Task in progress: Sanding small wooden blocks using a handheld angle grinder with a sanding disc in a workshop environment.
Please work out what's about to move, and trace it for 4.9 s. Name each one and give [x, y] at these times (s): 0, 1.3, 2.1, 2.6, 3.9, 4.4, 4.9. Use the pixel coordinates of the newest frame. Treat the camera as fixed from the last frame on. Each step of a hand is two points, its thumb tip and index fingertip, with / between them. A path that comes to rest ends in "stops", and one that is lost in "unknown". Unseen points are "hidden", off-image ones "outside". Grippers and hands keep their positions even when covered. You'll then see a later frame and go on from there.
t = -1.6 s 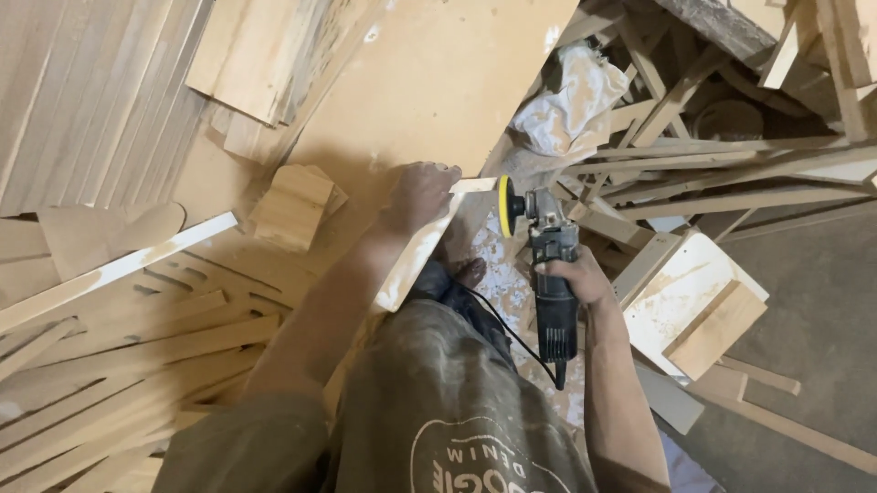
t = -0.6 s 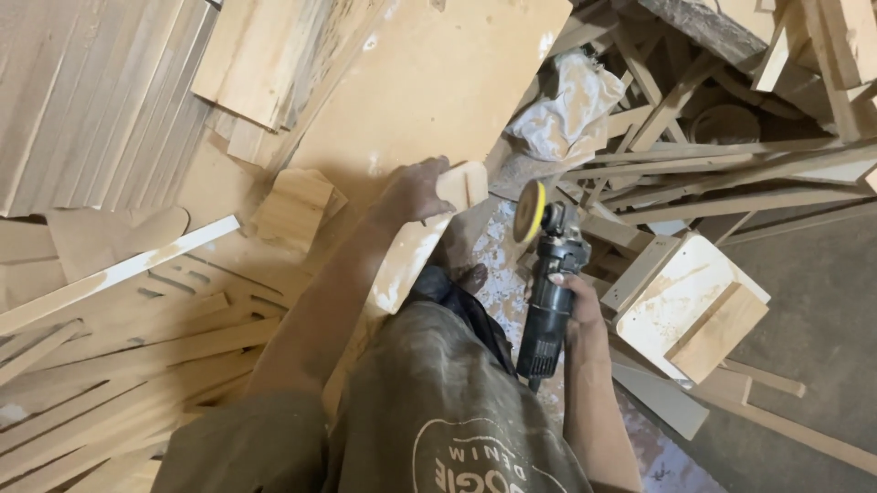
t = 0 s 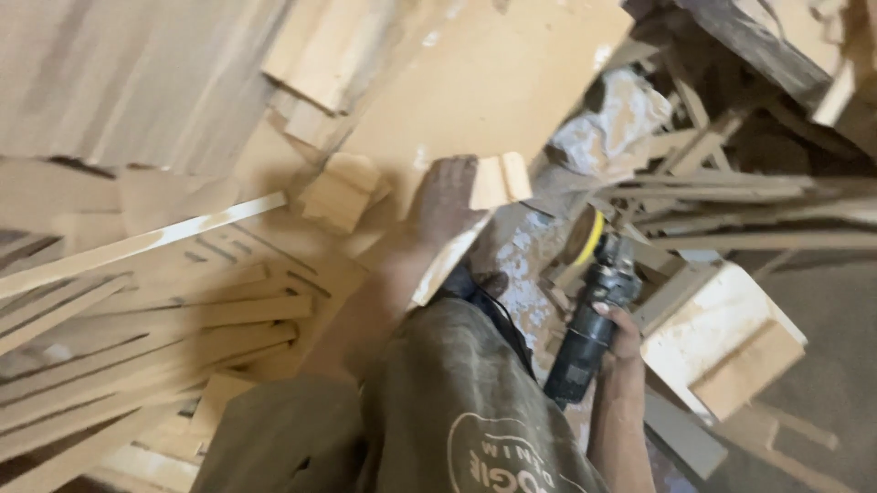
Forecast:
angle grinder with yellow sanding disc: [600, 301] [597, 282] [637, 288] [663, 392] [687, 325] [691, 298] [687, 289]
bunch of small wooden blocks: [496, 181] [401, 225] [472, 197] [599, 147] hidden hidden [726, 346]
stack of small angled wooden blocks: [343, 190] [383, 209] hidden hidden hidden hidden hidden
rectangular pine board: [326, 48] [326, 48] [326, 48] hidden [366, 73] [428, 95] [488, 179]
rectangular pine board: hidden hidden hidden hidden hidden [417, 83] [481, 164]
left hand: [488, 213]/[475, 158] [417, 249]/[368, 193] [501, 196]/[454, 174] [616, 135]/[575, 141] [417, 134]/[363, 71] [416, 131]/[393, 103] [480, 219]/[455, 157]
right hand: [593, 308]/[585, 294] [598, 284]/[581, 263] [629, 298]/[633, 276] [652, 400]/[648, 372] [695, 334]/[683, 305] [698, 309]/[685, 273] [683, 295]/[684, 260]

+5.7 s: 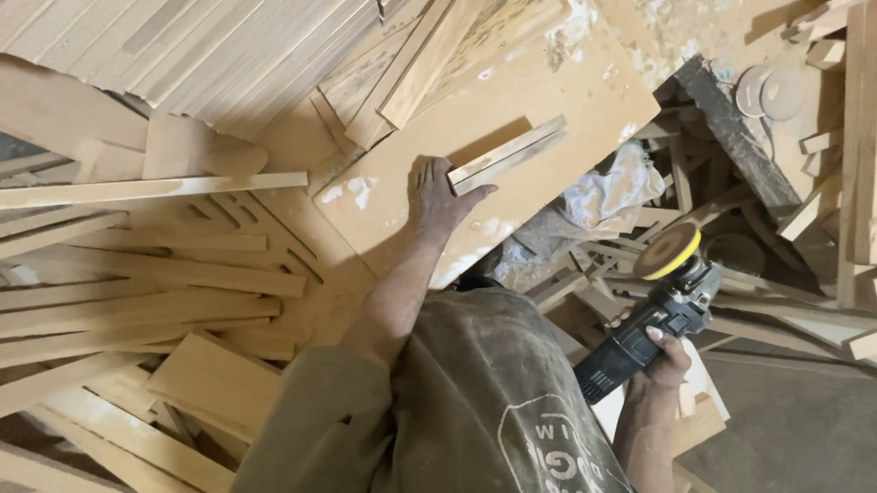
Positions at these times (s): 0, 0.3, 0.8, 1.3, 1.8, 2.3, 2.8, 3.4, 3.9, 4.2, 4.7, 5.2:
angle grinder with yellow sanding disc: [650, 326] [648, 318] [641, 300] [611, 242] [512, 228] [519, 225] [555, 207] [564, 203] [648, 209] [644, 279] [641, 311] [665, 280]
rectangular pine board: [510, 160] [512, 156] [502, 171] [501, 173] [494, 166] [498, 164] [495, 174] [492, 176] [501, 173] [513, 162] [555, 144] [522, 164]
rectangular pine board: [504, 148] [506, 147] [497, 162] [504, 164] [508, 158] [512, 157] [505, 167] [496, 170] [497, 165] [507, 153] [542, 132] [520, 153]
left hand: [493, 192]/[454, 170] [496, 191]/[454, 173] [464, 207]/[451, 183] [473, 218]/[457, 185] [467, 212]/[461, 185] [465, 208]/[464, 184] [469, 213]/[463, 185] [461, 218]/[455, 187] [469, 216]/[450, 183] [513, 205]/[485, 151] [532, 182]/[515, 149] [511, 199]/[493, 161]
right hand: [654, 332]/[652, 294] [647, 331]/[644, 293] [627, 306]/[630, 283] [575, 268]/[603, 251] [522, 274]/[542, 232] [534, 272]/[549, 231] [555, 260]/[580, 228] [555, 254]/[582, 222] [615, 229]/[638, 218] [616, 282]/[629, 274] [613, 318]/[626, 309] [621, 300]/[642, 293]

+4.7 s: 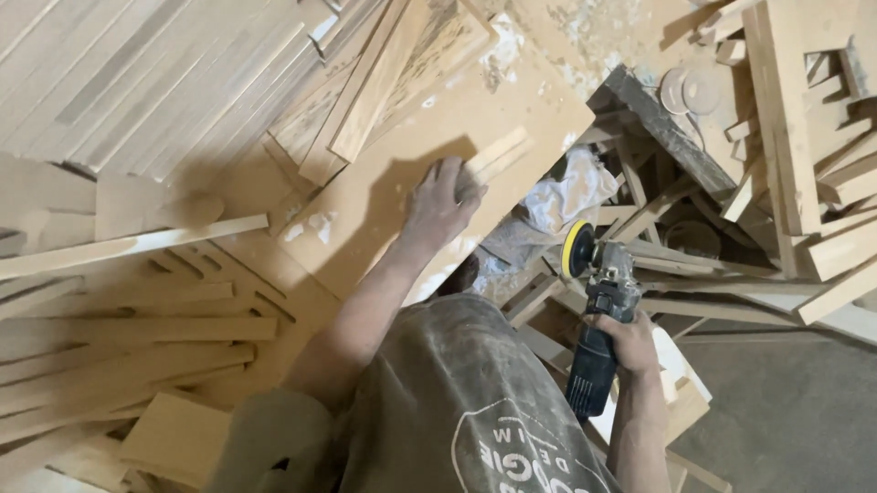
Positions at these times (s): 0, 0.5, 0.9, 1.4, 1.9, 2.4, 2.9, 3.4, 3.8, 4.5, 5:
angle grinder with yellow sanding disc: [604, 308] [619, 276] [574, 226] [592, 184] [581, 184] [585, 182] [580, 173] [518, 232] [548, 205] [627, 212] [605, 303]
rectangular pine board: [493, 163] [481, 183] [486, 186] [493, 185] [492, 185] [489, 188] [491, 190] [495, 176] [485, 184] [481, 185] [486, 167]
rectangular pine board: [488, 151] [472, 172] [478, 172] [483, 173] [482, 172] [479, 175] [481, 177] [484, 165] [477, 171] [472, 173] [483, 150]
left hand: [485, 198]/[466, 170] [470, 216]/[448, 183] [474, 219]/[457, 182] [469, 213]/[459, 177] [471, 212]/[459, 175] [474, 212]/[459, 175] [475, 221]/[463, 182] [463, 215]/[456, 179] [463, 216]/[453, 181] [462, 219]/[445, 182] [488, 191]/[469, 156]
right hand: [580, 318]/[591, 308] [582, 300]/[601, 291] [555, 272]/[583, 239] [594, 231]/[601, 203] [579, 229]/[596, 205] [585, 230]/[593, 200] [568, 222]/[602, 197] [536, 285]/[552, 246] [546, 268]/[575, 227] [594, 244]/[620, 222] [572, 318]/[586, 309]

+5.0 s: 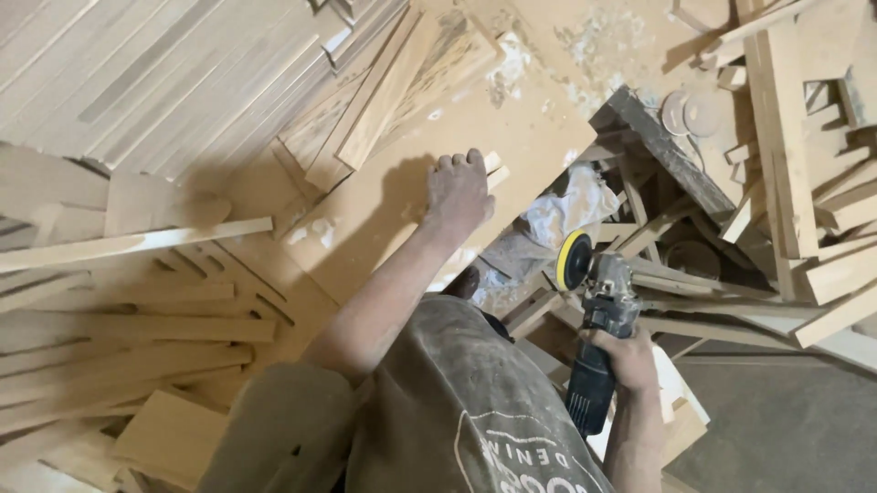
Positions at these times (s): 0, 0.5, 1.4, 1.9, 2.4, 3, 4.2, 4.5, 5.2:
angle grinder with yellow sanding disc: [603, 318] [585, 319] [543, 218] [504, 226] [505, 244] [632, 227] [638, 396] [600, 360] [506, 273]
rectangular pine board: [491, 179] [482, 204] [488, 204] [500, 194] [498, 197] [485, 202] [440, 218] [463, 223] [455, 233]
rectangular pine board: [488, 163] [475, 195] [475, 192] [485, 181] [484, 185] [475, 189] [524, 118] stops
left hand: [491, 203]/[474, 169] [450, 237]/[437, 208] [447, 237]/[443, 210] [450, 235]/[440, 211] [442, 234]/[441, 211] [449, 239]/[435, 206] [489, 164]/[516, 90] [450, 263]/[454, 200] [420, 224]/[413, 200]
right hand: [570, 331]/[584, 323] [554, 335]/[571, 326] [543, 265]/[565, 238] [507, 277]/[529, 246] [509, 286]/[527, 247] [599, 237]/[622, 226] [624, 394]/[620, 383] [574, 366]/[591, 355] [500, 306]/[520, 279]

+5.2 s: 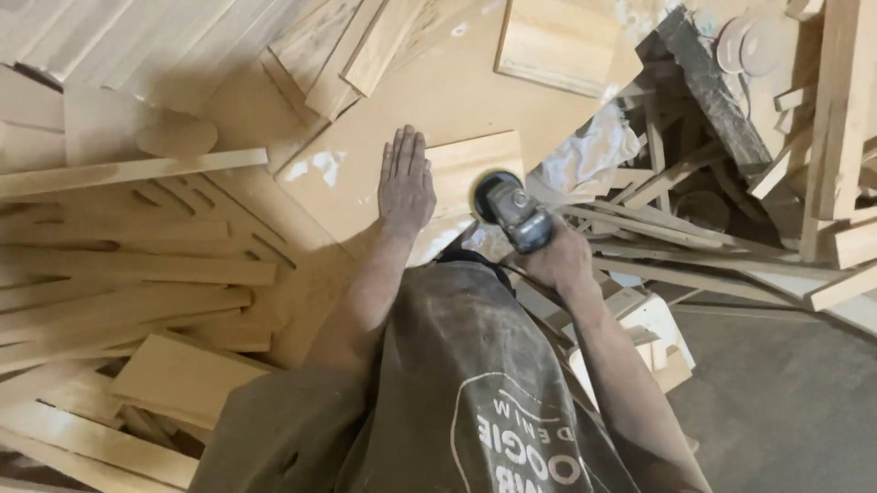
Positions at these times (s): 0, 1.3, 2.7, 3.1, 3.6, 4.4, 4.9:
angle grinder with yellow sanding disc: [521, 222] [556, 214] [588, 279] [581, 280] [525, 239] [559, 197] [511, 229]
rectangular pine board: [466, 174] [467, 173] [460, 163] [440, 191] [466, 183] stops
left hand: [429, 162]/[422, 134] [428, 165]/[422, 136] [495, 198]/[526, 170] [441, 157]/[410, 131] [442, 155]/[413, 147] stops
right hand: [513, 257]/[535, 228] [558, 254]/[570, 240] [566, 292]/[587, 288] [559, 293]/[579, 289] [520, 270]/[542, 250] [544, 236]/[569, 212] [515, 259]/[534, 237]

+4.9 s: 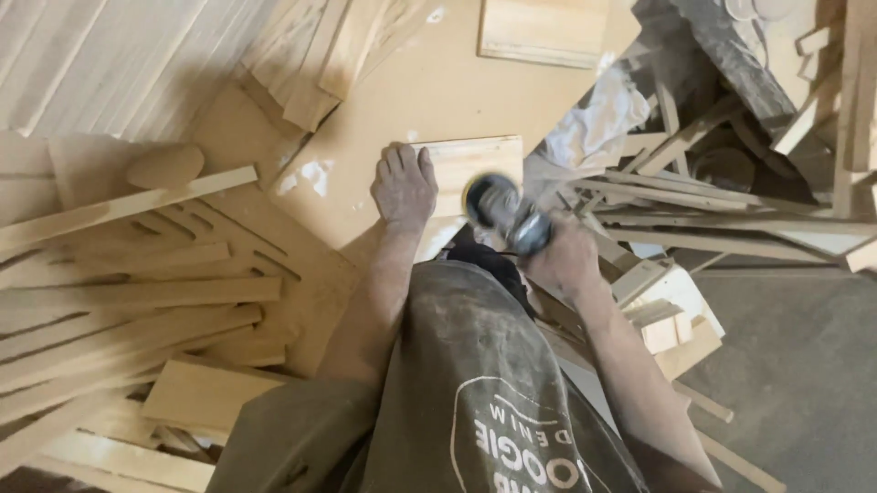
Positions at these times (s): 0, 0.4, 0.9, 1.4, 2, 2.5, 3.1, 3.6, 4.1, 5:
angle grinder with yellow sanding disc: [513, 219] [518, 229] [608, 257] [600, 268] [553, 232] [561, 178] [532, 181] [522, 215] [610, 227] [558, 233]
rectangular pine board: [463, 174] [466, 174] [470, 176] [485, 173] [469, 174] stops
left hand: [428, 149]/[403, 147] [427, 149]/[400, 145] [448, 164]/[421, 141] [489, 168]/[496, 149] [441, 166]/[423, 140] [438, 165]/[426, 139] [436, 165]/[424, 139] [435, 164]/[422, 139] [434, 163]/[421, 133] [436, 158]/[407, 140]
right hand: [519, 251]/[538, 225] [523, 272]/[537, 244] [586, 262]/[606, 261] [576, 279]/[595, 272] [549, 272]/[571, 244] [556, 220]/[579, 193] [531, 222]/[550, 201] [525, 254]/[538, 233] [585, 244]/[618, 229] [543, 267]/[565, 245]

